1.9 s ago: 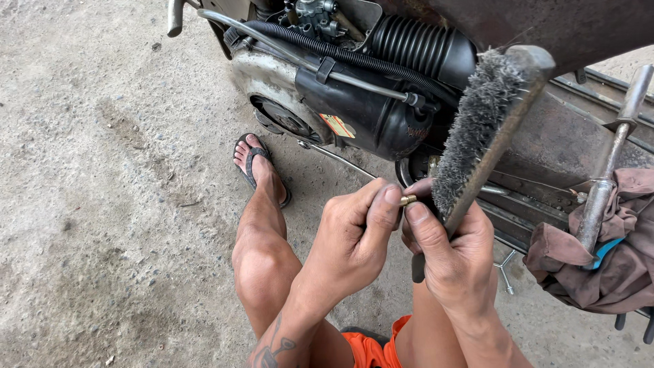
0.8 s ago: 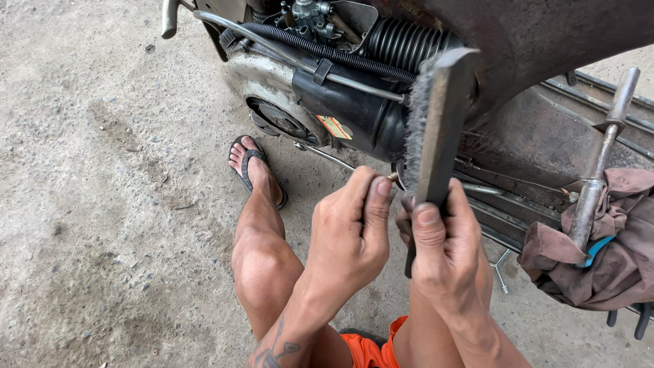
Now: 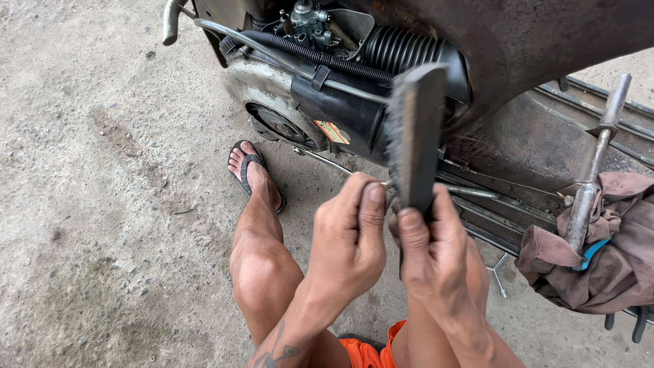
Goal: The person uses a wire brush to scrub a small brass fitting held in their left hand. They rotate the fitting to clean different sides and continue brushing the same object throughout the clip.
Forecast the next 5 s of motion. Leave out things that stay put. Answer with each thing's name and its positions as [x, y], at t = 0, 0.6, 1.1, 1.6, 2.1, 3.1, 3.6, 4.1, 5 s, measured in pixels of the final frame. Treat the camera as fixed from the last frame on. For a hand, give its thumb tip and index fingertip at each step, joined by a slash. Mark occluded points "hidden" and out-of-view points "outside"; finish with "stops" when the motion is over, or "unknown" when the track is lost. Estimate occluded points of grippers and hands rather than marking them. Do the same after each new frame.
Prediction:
wooden wire brush: [415, 153] [414, 150] [412, 155] [398, 152] [474, 160] [420, 152] [414, 161] [432, 147] [443, 146]
small brass fitting: [387, 185] [391, 185] [375, 179] [377, 184] [404, 204] [400, 199] [382, 185] [398, 191] [378, 181]
left hand: [378, 194]/[382, 208] [382, 194]/[385, 210] [365, 185]/[367, 206] [367, 187]/[370, 211] [390, 202]/[381, 231] [390, 204]/[393, 229] [370, 191]/[378, 206] [391, 200]/[399, 213] [369, 192]/[378, 197]
right hand: [405, 214]/[405, 213] [404, 209]/[410, 215] [403, 219]/[401, 216] [395, 213]/[398, 217] [411, 215]/[406, 197] [429, 205]/[439, 185] [425, 202]/[407, 217] [436, 198]/[417, 211] [445, 210]/[423, 208]

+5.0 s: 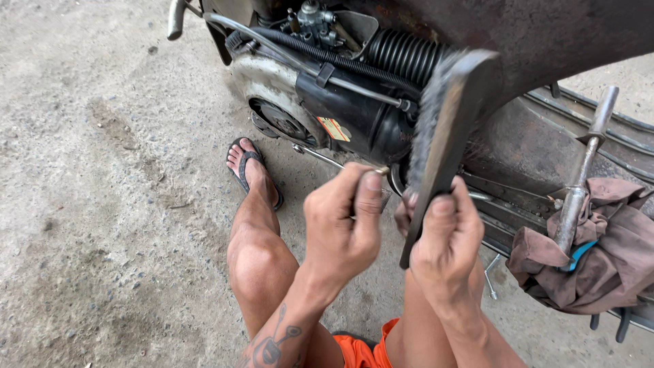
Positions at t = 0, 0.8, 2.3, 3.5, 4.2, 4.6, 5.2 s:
wooden wire brush: [442, 141] [418, 153] [448, 142] [425, 145] [477, 146] [501, 144] [497, 149]
small brass fitting: [381, 171] [392, 179] [394, 175] [400, 175] [398, 168] [418, 179] [419, 187]
left hand: [374, 179]/[381, 186] [385, 187]/[392, 192] [385, 182]/[395, 183] [395, 183]/[401, 168] [395, 179]/[403, 154] [412, 185]/[420, 162] [413, 194]/[408, 191]
right hand: [443, 200]/[422, 200] [421, 202]/[412, 210] [449, 192]/[430, 193] [429, 182]/[415, 199] [462, 208]/[425, 189] [436, 183]/[424, 177] [432, 189]/[419, 187]

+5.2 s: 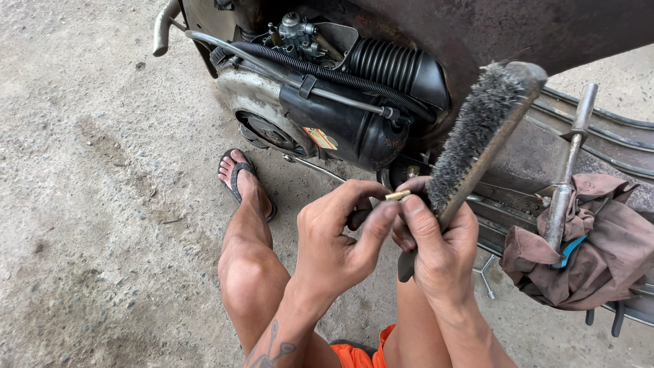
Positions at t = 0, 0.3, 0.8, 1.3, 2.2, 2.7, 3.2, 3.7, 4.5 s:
wooden wire brush: [471, 155] [436, 155] [431, 127] [416, 150] [413, 149] [413, 152] [416, 152] [426, 147] [423, 152]
small brass fitting: [398, 195] [387, 189] [376, 181] [369, 181] [377, 186] [377, 189] [379, 190] [382, 193] [374, 185]
left hand: [390, 204]/[387, 200] [373, 190]/[383, 192] [369, 183]/[376, 181] [366, 186]/[368, 177] [379, 190]/[379, 177] [379, 191]/[383, 176] [381, 194]/[384, 179] [385, 194]/[388, 180] [376, 194]/[370, 179]
right hand: [410, 197]/[398, 195] [393, 199]/[389, 186] [429, 189]/[402, 185] [433, 179]/[388, 197] [429, 185]/[392, 204] [427, 187]/[395, 211] [428, 189]/[396, 212] [434, 193]/[401, 215] [429, 199]/[402, 215]

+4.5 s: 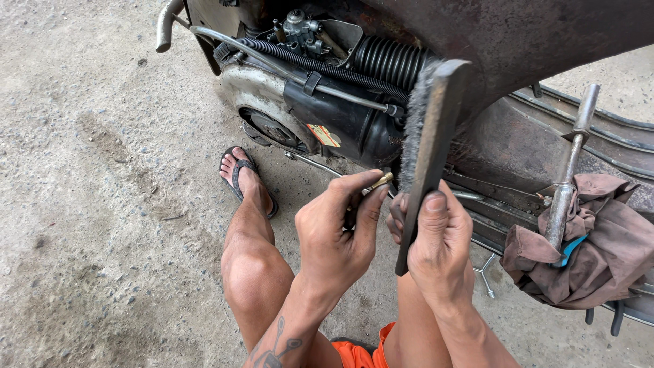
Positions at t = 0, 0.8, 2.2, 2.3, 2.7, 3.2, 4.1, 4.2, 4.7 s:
wooden wire brush: [428, 150] [419, 149] [412, 157] stops
left hand: [381, 191]/[376, 176] [382, 196]/[380, 180] [375, 191]/[372, 183] [375, 191]/[373, 186] [380, 191]/[378, 193] [379, 191]/[379, 193] [379, 191]/[379, 192] [381, 191]/[379, 193] [384, 191]/[382, 183]
right hand: [434, 197]/[406, 213] [423, 192]/[401, 209] [424, 195]/[398, 217] [422, 196]/[396, 218] [421, 193]/[397, 213] stops

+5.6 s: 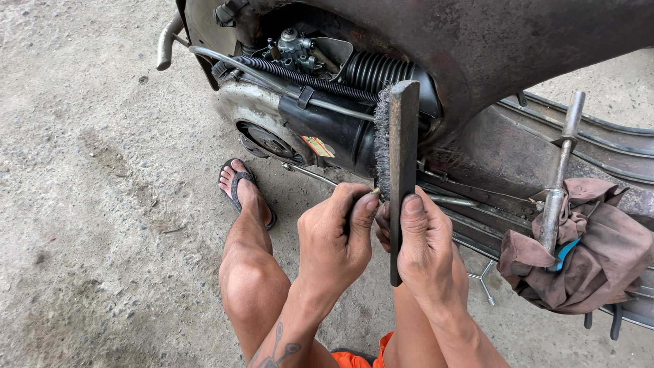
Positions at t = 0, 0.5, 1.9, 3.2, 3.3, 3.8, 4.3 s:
left hand: [370, 198]/[373, 200] [368, 198]/[372, 204] [373, 195]/[370, 181] [371, 197]/[370, 198] [371, 198]/[367, 195] [370, 194]/[364, 186] [372, 197]/[374, 184]

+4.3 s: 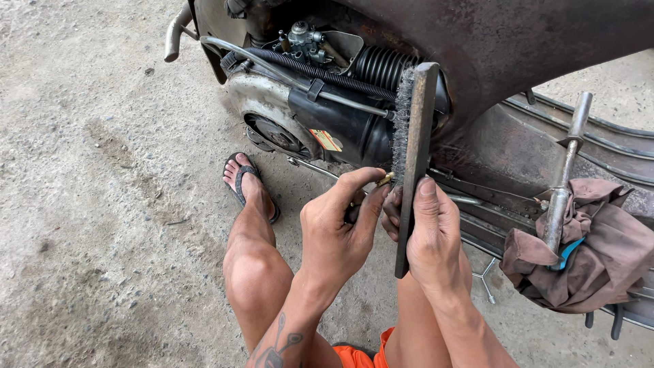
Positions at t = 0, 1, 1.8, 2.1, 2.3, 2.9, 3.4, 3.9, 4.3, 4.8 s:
wooden wire brush: [414, 154] [421, 151] [401, 148] [401, 144] [380, 161] [378, 161] [406, 156] [392, 159] [424, 148] [409, 146]
small brass fitting: [385, 180] [388, 187] [375, 179] [376, 179] [349, 171] [365, 175] [365, 169] [378, 175] [390, 180] [386, 177]
left hand: [382, 188]/[385, 175] [387, 189]/[387, 189] [370, 182]/[376, 179] [371, 182]/[377, 180] [341, 178]/[348, 171] [354, 177]/[361, 171] [352, 169]/[358, 158] [367, 173]/[370, 164] [389, 183]/[386, 173] [383, 179]/[381, 166]
right hand: [426, 181]/[394, 207] [434, 180]/[401, 205] [418, 177]/[386, 199] [415, 175]/[380, 201] [397, 191]/[376, 214] [393, 187]/[377, 203] [419, 187]/[389, 209] [404, 190]/[383, 209] [429, 186]/[397, 206] [415, 187]/[392, 203]

